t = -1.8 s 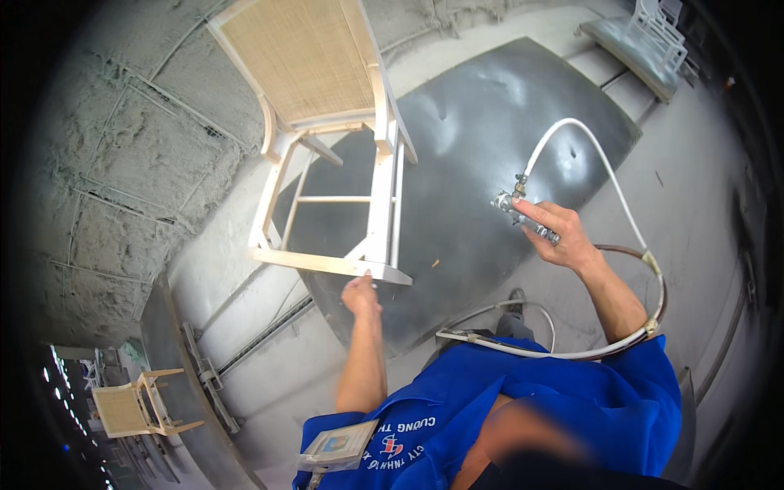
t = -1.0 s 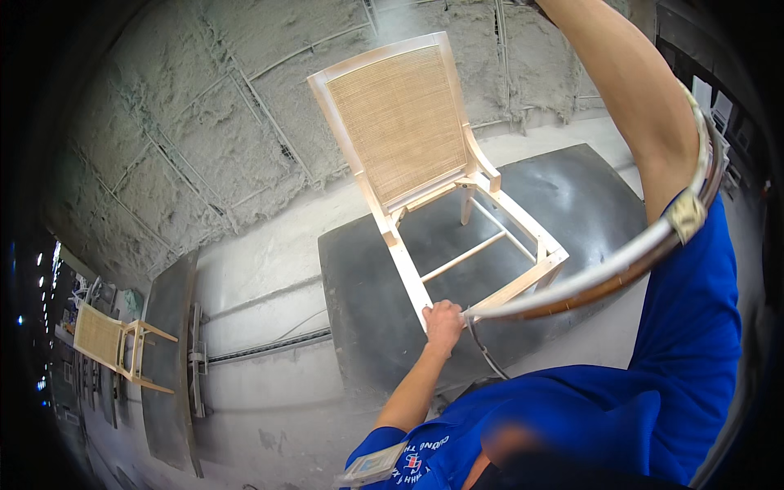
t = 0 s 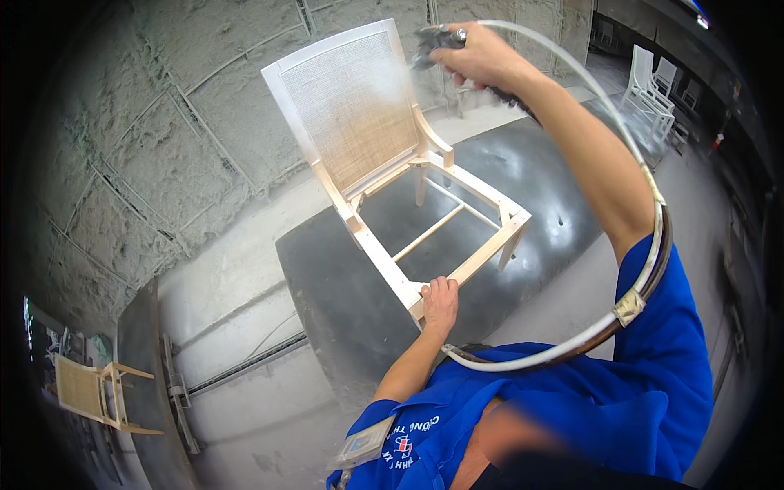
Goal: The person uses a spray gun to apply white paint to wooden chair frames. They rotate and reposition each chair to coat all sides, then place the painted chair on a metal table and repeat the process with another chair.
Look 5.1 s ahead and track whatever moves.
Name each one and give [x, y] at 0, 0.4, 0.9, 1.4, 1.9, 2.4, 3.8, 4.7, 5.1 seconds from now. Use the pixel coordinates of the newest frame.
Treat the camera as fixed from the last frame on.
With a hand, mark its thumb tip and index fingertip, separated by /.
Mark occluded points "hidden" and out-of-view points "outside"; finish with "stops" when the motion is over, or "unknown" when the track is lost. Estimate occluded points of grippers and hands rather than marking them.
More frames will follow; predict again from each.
wooden chair frame with cane back: [386, 175] [387, 174] [390, 177] [385, 176] [389, 182] [405, 193] [304, 167] [320, 156] [318, 147]
metal spray gun: [443, 44] [433, 93] [432, 155] [474, 145] [503, 158] [436, 170] [401, 227] [410, 226] [431, 204]
white and brown paired hoses: [630, 307] [623, 318] [593, 338] [627, 320] [649, 302] [611, 242] [461, 335] [469, 323] [460, 322]
left hand: [449, 292]/[449, 287] [449, 294]/[449, 288] [449, 296]/[450, 290] [456, 294]/[456, 290] [452, 294]/[453, 289] [440, 302]/[441, 295] [302, 115]/[293, 107] [308, 114]/[294, 107] [305, 106]/[293, 98]
right hand: [427, 61]/[429, 55] [430, 109]/[427, 100] [433, 168]/[423, 149] [477, 152]/[455, 136] [506, 165]/[482, 153] [447, 179]/[420, 169] [399, 227]/[399, 221] [409, 228]/[407, 215] [427, 206]/[433, 195]

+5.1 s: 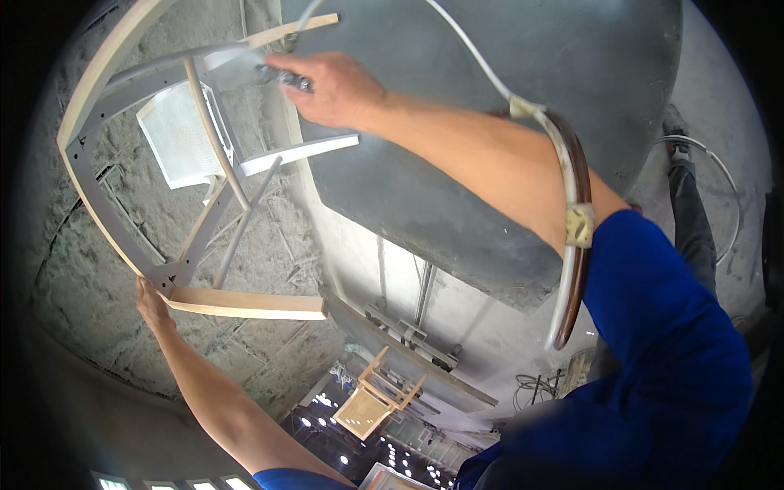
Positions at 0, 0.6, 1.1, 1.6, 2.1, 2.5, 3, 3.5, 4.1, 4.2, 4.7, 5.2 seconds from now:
wooden chair frame with cane back: [208, 165] [212, 148] [204, 147] [183, 142] [182, 132] [177, 111] [159, 112] [165, 99] stops
metal spray gun: [287, 77] [355, 38] [270, 227] [168, 93] [172, 247] hidden hidden hidden hidden hidden [641, 70] [751, 234]
white and brown paired hoses: [578, 225] [666, 329] [706, 428] [615, 453] [576, 429] outside hidden hidden hidden hidden hidden hidden
left hand: [141, 279]/[140, 275] [157, 270]/[152, 263] [169, 270]/[162, 259] [184, 273]/[164, 263] [179, 262]/[161, 252] [163, 244]/[151, 236] [347, 236]/[332, 237] unknown
right hand: [287, 92]/[267, 65] [354, 58]/[336, 11] [294, 235]/[213, 215] [175, 125]/[149, 64] [183, 268]/[154, 231] unknown

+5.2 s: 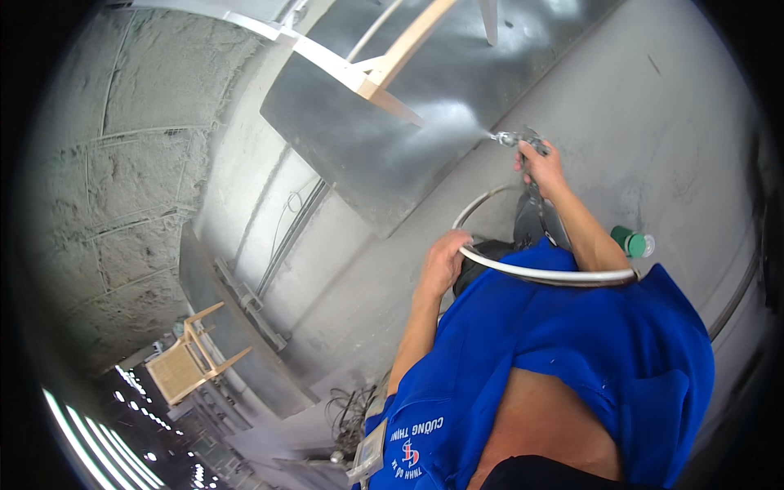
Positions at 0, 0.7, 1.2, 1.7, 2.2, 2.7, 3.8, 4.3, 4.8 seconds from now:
metal spray gun: [522, 141] [446, 196] [499, 29] [506, 95] [561, 70] outside outside outside outside
white and brown paired hoses: [576, 278] [538, 322] [465, 413] [552, 387] [641, 311] [617, 247] [416, 102] [378, 91] [466, 228]
left hand: [466, 248]/[471, 238] [401, 285]/[399, 275] [363, 285]/[361, 277] [415, 267]/[413, 253] [464, 245]/[466, 228] [434, 208]/[432, 190] [398, 209]/[395, 176] [385, 205]/[376, 175] [389, 216]/[378, 189]
right hand: [520, 143]/[522, 133] [455, 213]/[436, 190] [486, 49]/[495, 5] [502, 105]/[481, 62] [556, 77]/[540, 49] outside outside outside outside

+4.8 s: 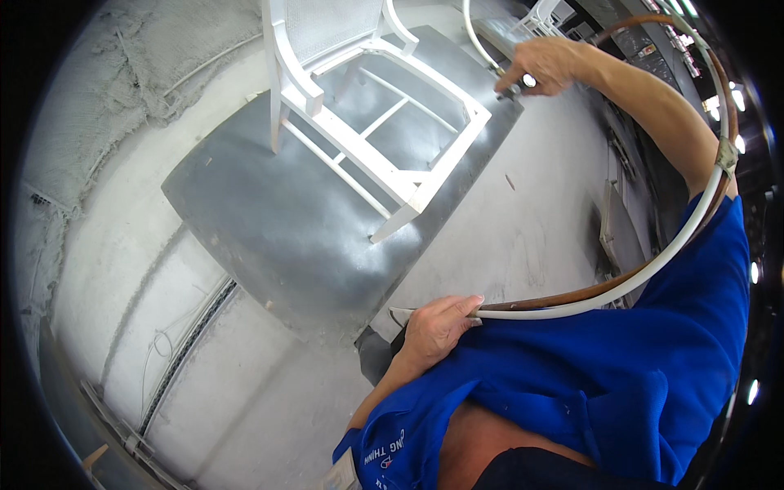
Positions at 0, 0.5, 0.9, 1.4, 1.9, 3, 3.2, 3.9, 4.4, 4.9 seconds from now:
metal spray gun: [517, 83] [453, 15] [450, 38] [454, 44] [476, 95] [546, 154] [544, 218] [376, 193] [329, 211] [334, 135]
white and brown paired hoses: [674, 251] [634, 227] [599, 213] [565, 212] [564, 196] [632, 336] [604, 374] [424, 396] [278, 358] [232, 371]
left hand: [473, 322]/[479, 297] [477, 313]/[481, 294] [499, 291]/[498, 277] [515, 297]/[511, 289] [526, 277]/[519, 272] [485, 361]/[488, 349] [462, 384]/[461, 374] [288, 446]/[280, 435] [191, 420]/[189, 406] [137, 378]/[139, 364]
right hand: [524, 83]/[498, 81] [458, 23]/[440, 12] [451, 48]/[438, 35] [454, 53]/[444, 47] [481, 103]/[465, 88] [553, 176]/[541, 161] [539, 229]/[532, 201] [369, 197]/[383, 181] [323, 203]/[335, 206] [319, 127]/[347, 129]

